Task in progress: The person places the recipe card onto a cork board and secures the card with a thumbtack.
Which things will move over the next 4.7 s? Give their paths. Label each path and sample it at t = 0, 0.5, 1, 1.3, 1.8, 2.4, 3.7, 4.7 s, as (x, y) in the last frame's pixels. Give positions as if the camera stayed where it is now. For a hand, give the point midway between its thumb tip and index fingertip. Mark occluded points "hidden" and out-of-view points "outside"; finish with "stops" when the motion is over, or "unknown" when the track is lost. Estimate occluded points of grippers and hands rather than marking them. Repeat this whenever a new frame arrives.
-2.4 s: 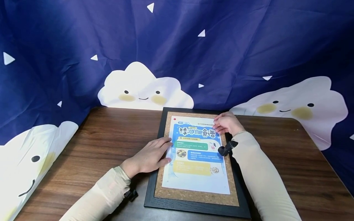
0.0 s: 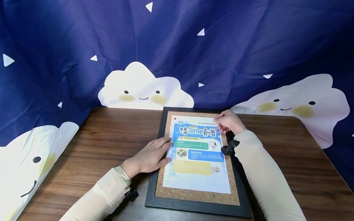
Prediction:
right hand: (219, 121) (219, 121) (220, 120) (222, 119) (235, 124) (247, 138) (252, 146) (244, 143)

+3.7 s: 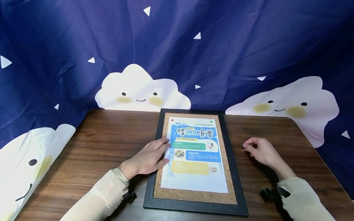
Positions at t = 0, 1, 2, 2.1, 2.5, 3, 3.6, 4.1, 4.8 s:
blue thumbtack: (243, 146) (237, 144) (218, 153) (215, 153) (203, 157) (193, 162) (183, 168) (173, 173) (167, 182)
right hand: (248, 146) (240, 143) (222, 154) (220, 154) (208, 158) (197, 162) (186, 168) (177, 173) (171, 182)

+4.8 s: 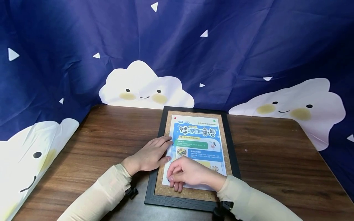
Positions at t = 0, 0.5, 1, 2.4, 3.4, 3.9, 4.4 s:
right hand: (173, 180) (172, 179) (172, 177) (189, 171) (220, 162) (235, 157) (247, 154)

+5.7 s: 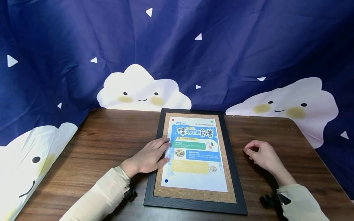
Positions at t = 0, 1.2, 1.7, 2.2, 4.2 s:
small pinkish metal thumbtack: (244, 150) (239, 153) (237, 153) (234, 157) (223, 184)
right hand: (249, 150) (242, 152) (240, 153) (237, 156) (228, 185)

